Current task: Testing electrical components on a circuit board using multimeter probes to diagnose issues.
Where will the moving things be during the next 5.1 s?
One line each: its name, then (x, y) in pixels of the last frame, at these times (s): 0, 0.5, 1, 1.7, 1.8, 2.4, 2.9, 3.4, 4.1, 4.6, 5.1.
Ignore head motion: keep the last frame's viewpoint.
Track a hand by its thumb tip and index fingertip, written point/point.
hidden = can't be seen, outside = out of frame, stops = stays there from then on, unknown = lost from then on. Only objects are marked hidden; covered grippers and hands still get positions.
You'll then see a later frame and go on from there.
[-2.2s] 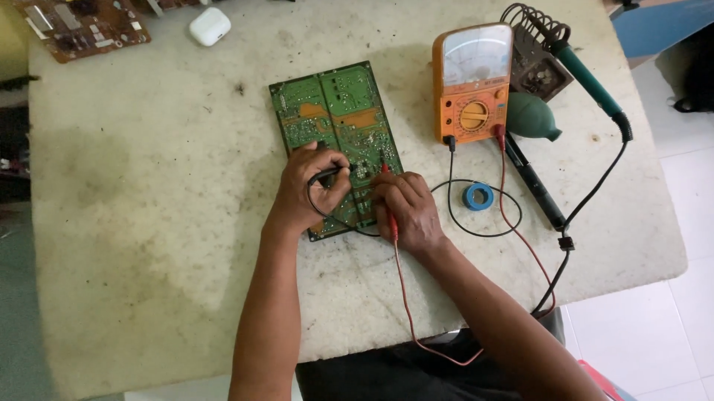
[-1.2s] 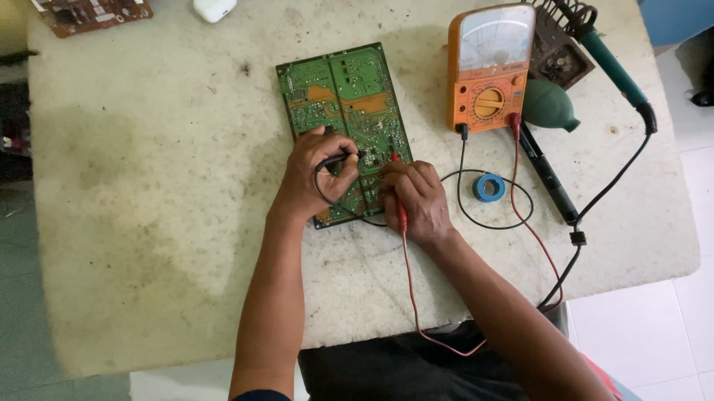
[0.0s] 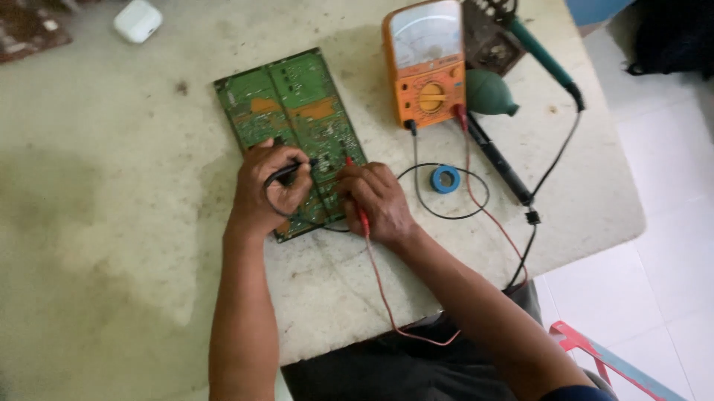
red multimeter probe: (358, 203) (418, 161) (406, 180) (407, 181) (407, 181) (407, 179) (409, 180) (409, 181) (408, 180) stops
right hand: (344, 199)/(338, 193) (406, 161)/(391, 151) (378, 176)/(391, 166) (378, 176)/(387, 167) (377, 175)/(386, 167) (378, 174)/(386, 168) (378, 174)/(386, 167) stops

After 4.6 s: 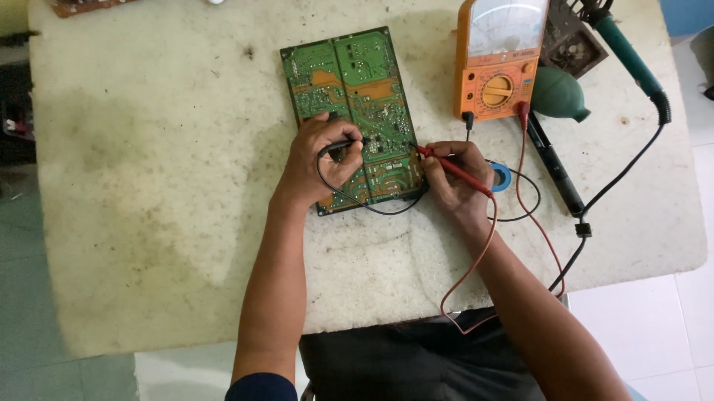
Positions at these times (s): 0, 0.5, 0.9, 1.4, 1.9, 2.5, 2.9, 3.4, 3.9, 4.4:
red multimeter probe: (455, 170) (454, 168) (453, 170) (454, 171) (453, 170) (445, 183) stops
right hand: (427, 158)/(437, 151) (426, 157)/(435, 151) (425, 158)/(433, 152) (426, 159)/(433, 153) (423, 157)/(431, 151) (423, 167)/(431, 164) (419, 169)/(427, 164) (419, 170)/(428, 164) (423, 167)/(429, 163) (424, 164)/(430, 161)

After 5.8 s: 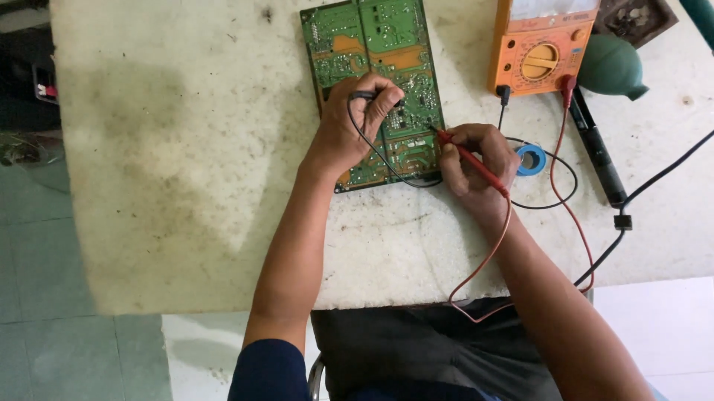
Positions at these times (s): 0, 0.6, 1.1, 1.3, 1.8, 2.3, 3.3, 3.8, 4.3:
red multimeter probe: (473, 162) (472, 161) (473, 162) (473, 162) (474, 161) (473, 161) (456, 153) stops
right hand: (447, 148)/(456, 142) (451, 146)/(455, 142) (451, 146)/(455, 142) (451, 146)/(456, 142) (451, 147)/(455, 142) (450, 147)/(456, 142) (432, 138)/(438, 131) (434, 141)/(440, 137) (435, 139)/(442, 136)

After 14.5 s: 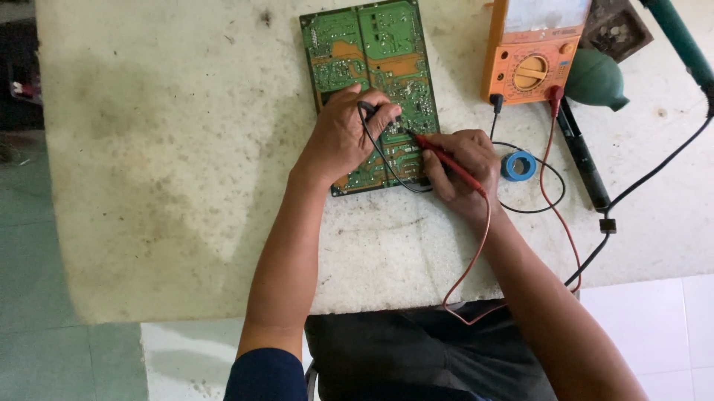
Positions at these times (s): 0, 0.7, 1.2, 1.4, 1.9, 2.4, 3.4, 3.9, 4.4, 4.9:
red multimeter probe: (452, 164) (449, 163) (450, 164) (450, 163) (451, 162) (451, 162) (448, 163) (434, 168) (437, 164) (441, 141)
black multimeter probe: (368, 107) (344, 100) (352, 101) (356, 101) stops
left hand: (400, 105)/(390, 117) (376, 95)/(372, 110) (382, 97)/(379, 109) (386, 97)/(380, 106) (390, 101)/(381, 109) (388, 98)/(380, 110) (387, 96)/(381, 109) (388, 100)/(380, 108) stops
right hand: (426, 154)/(427, 137) (424, 153)/(425, 136) (425, 153)/(426, 137) (425, 153)/(426, 136) (425, 153)/(426, 136) (425, 153)/(426, 137) (423, 155)/(425, 137) (409, 157)/(407, 145) (415, 150)/(412, 141) (420, 140)/(410, 133)

